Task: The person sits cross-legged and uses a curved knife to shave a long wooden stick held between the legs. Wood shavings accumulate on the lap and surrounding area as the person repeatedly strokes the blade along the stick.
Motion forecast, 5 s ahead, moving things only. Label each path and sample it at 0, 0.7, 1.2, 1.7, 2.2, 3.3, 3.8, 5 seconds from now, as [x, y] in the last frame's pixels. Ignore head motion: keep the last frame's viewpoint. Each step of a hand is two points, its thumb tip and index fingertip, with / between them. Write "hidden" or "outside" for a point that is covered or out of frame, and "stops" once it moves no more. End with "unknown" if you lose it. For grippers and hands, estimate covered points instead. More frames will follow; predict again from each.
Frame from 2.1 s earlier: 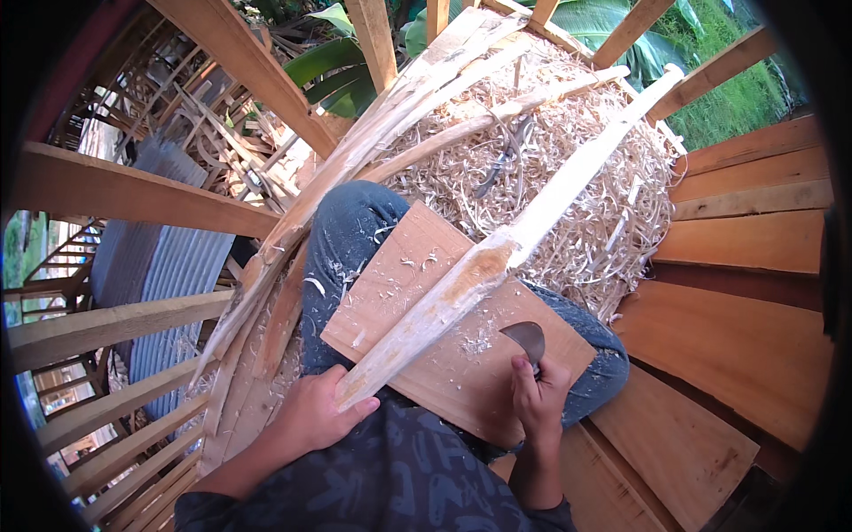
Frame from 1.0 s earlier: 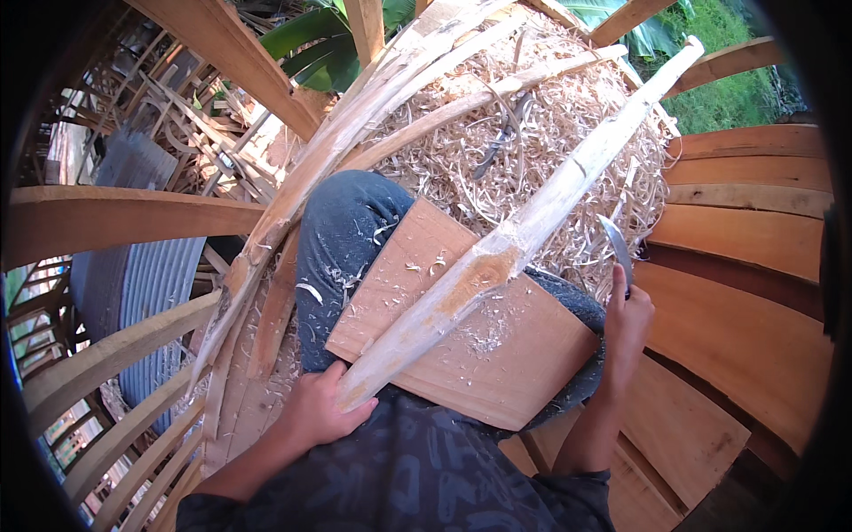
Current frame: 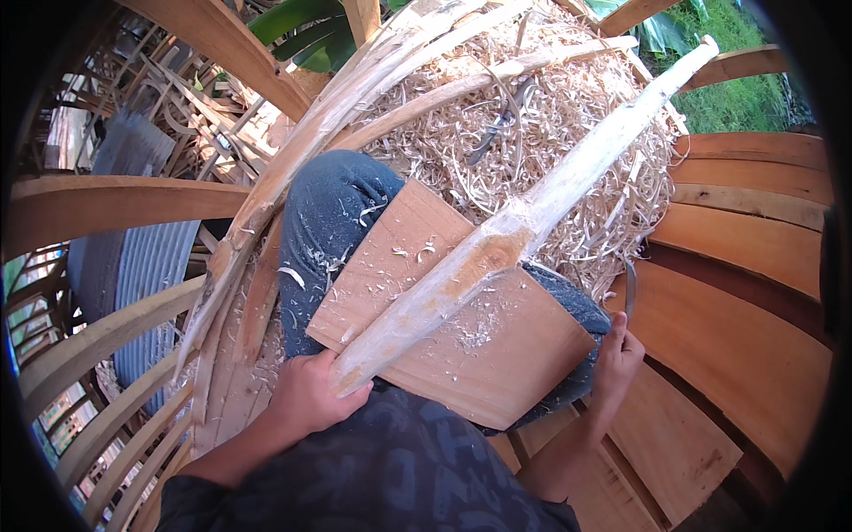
long pale shaved wooden stick: [530, 221] [520, 218] [533, 239] [503, 227] [520, 236] [546, 258] [552, 267] [569, 305]
curved knife: [628, 303] [613, 323] [598, 332] [591, 337] [494, 351] [498, 324] [597, 323] [496, 355]
left hand: [368, 387]/[342, 365] [374, 397]/[324, 381] [369, 420]/[342, 393] [336, 407]/[318, 388] [330, 390]/[318, 372] [341, 389]/[336, 368] stops
right hand: [624, 312]/[611, 349] [592, 328]/[583, 350] [581, 336]/[571, 357] [581, 338]/[565, 364] [493, 363]/[493, 401] [499, 339]/[497, 380] [549, 333]/[522, 369] [505, 370]/[499, 394]

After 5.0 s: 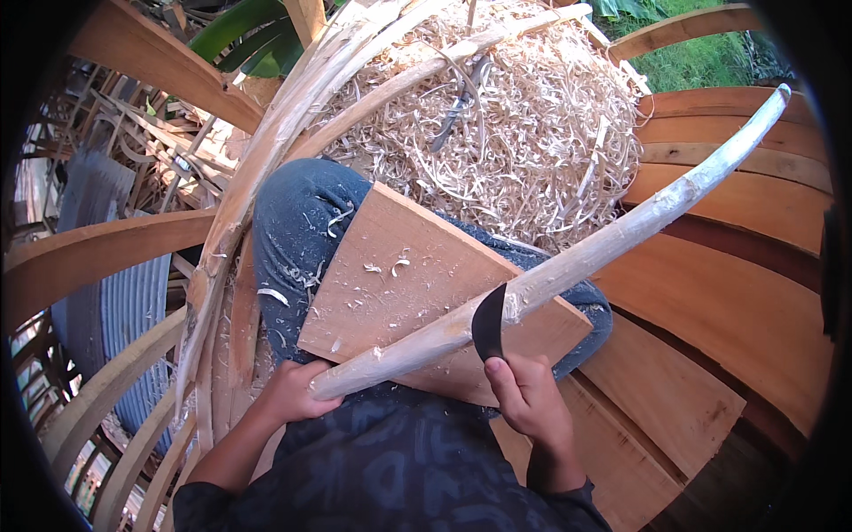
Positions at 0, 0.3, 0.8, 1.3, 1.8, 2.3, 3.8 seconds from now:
curved knife: [489, 340] [611, 360] [507, 342] [539, 331] [489, 339] [486, 336] [493, 331]
right hand: [500, 354]/[497, 378] [605, 364]/[558, 378] [496, 364]/[494, 382] [534, 349]/[522, 382] [492, 358]/[495, 381] [484, 358]/[488, 386] [485, 352]/[488, 384]

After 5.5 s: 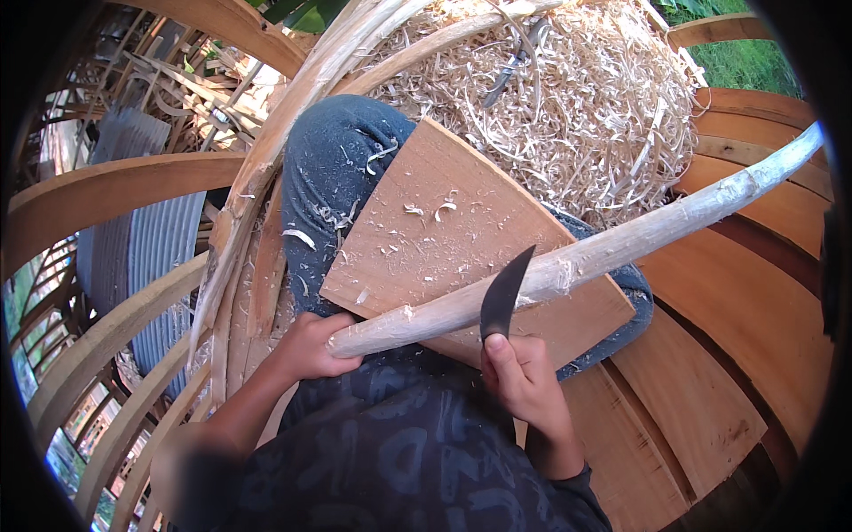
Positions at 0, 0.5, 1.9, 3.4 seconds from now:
curved knife: [495, 314] [530, 302] [533, 306] [519, 306]
right hand: [491, 333]/[494, 382] [523, 320]/[521, 366] [528, 329]/[537, 374] [519, 323]/[516, 374]

